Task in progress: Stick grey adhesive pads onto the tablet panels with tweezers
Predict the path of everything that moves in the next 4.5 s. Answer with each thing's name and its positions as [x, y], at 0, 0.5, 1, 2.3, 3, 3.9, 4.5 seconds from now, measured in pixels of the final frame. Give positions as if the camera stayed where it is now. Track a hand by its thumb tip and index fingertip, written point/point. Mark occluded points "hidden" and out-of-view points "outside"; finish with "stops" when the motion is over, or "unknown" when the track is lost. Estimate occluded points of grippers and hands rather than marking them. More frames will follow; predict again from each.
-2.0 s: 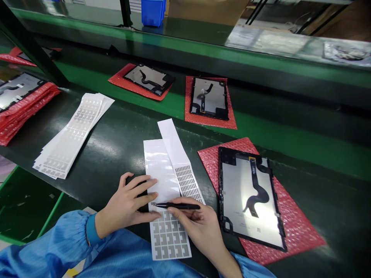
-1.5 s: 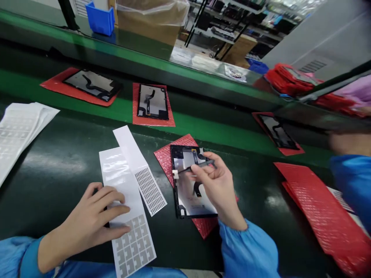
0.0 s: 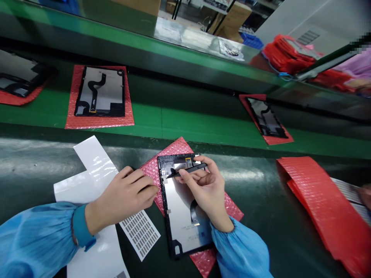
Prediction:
black tweezers: [188, 171] [187, 171] [188, 170] [156, 195] [182, 184] [187, 177] [186, 178]
left hand: [154, 192]/[155, 189] [154, 193]/[164, 183] [163, 220]/[166, 181] [134, 208]/[133, 202] [139, 218]/[139, 205] [159, 206]/[163, 195] [160, 216]/[164, 186]
right hand: [181, 170]/[194, 159] [181, 171]/[194, 160] [184, 170]/[196, 158] [147, 202]/[152, 191] [169, 188]/[172, 182] [179, 180]/[182, 176] [179, 181]/[182, 176]

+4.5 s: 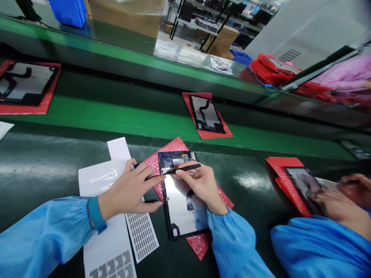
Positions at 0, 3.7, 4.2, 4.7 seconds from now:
black tweezers: [183, 169] [257, 230] [213, 208] [161, 243]
tablet panel on red bubble wrap: hidden [193, 253] [184, 200] [184, 200]
left hand: [161, 202]/[164, 177] [193, 199]/[208, 177] [121, 250]/[116, 211] [130, 261]/[129, 238]
right hand: [177, 171]/[179, 169] [215, 223]/[214, 211] [210, 192]/[188, 196] [147, 250]/[148, 241]

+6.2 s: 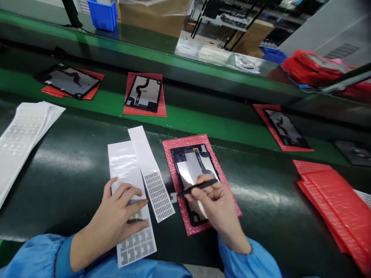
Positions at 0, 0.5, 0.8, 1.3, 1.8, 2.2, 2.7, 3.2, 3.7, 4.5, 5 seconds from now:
black tweezers: [198, 187] [198, 156] [198, 156] [198, 156] [198, 156] [196, 155] [200, 157] [179, 168] [176, 169] [196, 161] [198, 161]
small grey adhesive pad: [174, 198] [179, 166] [180, 166] [180, 166] [180, 165] hidden hidden hidden hidden hidden hidden
left hand: [153, 220]/[150, 203] [181, 179]/[181, 175] [179, 180]/[181, 175] [179, 179]/[180, 175] [181, 181]/[182, 168] [185, 189]/[182, 166] [183, 191]/[181, 165] [161, 179]/[158, 173] [161, 180]/[158, 176] [178, 182]/[181, 179] [177, 183]/[180, 180]
right hand: [187, 185]/[192, 179] [193, 157]/[203, 144] [192, 156]/[202, 143] [191, 156]/[202, 144] [191, 156]/[202, 144] [190, 156]/[201, 144] [199, 159]/[200, 154] [172, 172]/[174, 167] [170, 172]/[173, 167] [193, 164]/[194, 161] [193, 164]/[195, 160]

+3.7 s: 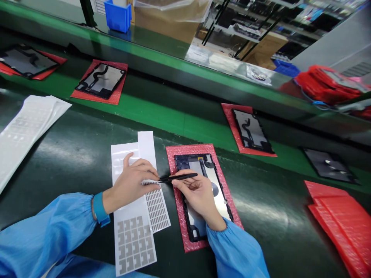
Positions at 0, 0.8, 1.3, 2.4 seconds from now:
black tweezers: [179, 178] [200, 171] stops
left hand: [161, 188]/[159, 183] [180, 193]/[183, 189] [178, 193]/[181, 190] [180, 198]/[182, 182]
right hand: [172, 180]/[175, 175] [196, 174]/[198, 171] stops

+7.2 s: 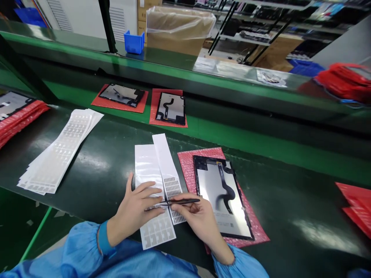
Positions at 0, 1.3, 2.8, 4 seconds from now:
black tweezers: [181, 202] [209, 188] [223, 167] [232, 167]
small grey adhesive pad: hidden [187, 196] [202, 171] hidden
left hand: [165, 209]/[164, 201] [168, 212]/[166, 194] [198, 186]/[201, 179] [199, 189]/[201, 170]
right hand: [172, 205]/[173, 199] [202, 185]/[201, 184] [216, 166]/[232, 165] [227, 167]/[232, 164]

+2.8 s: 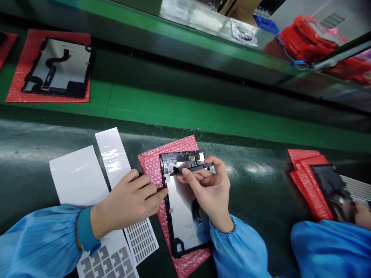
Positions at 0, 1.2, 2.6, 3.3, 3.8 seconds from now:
black tweezers: [192, 169] [203, 167] [157, 188] stops
left hand: [162, 200]/[167, 189] [162, 210]/[165, 179] [135, 202]/[131, 198] stops
right hand: [184, 169]/[203, 163] [197, 171]/[203, 160] [145, 194]/[149, 186] [144, 196]/[148, 187] [148, 193]/[152, 186]

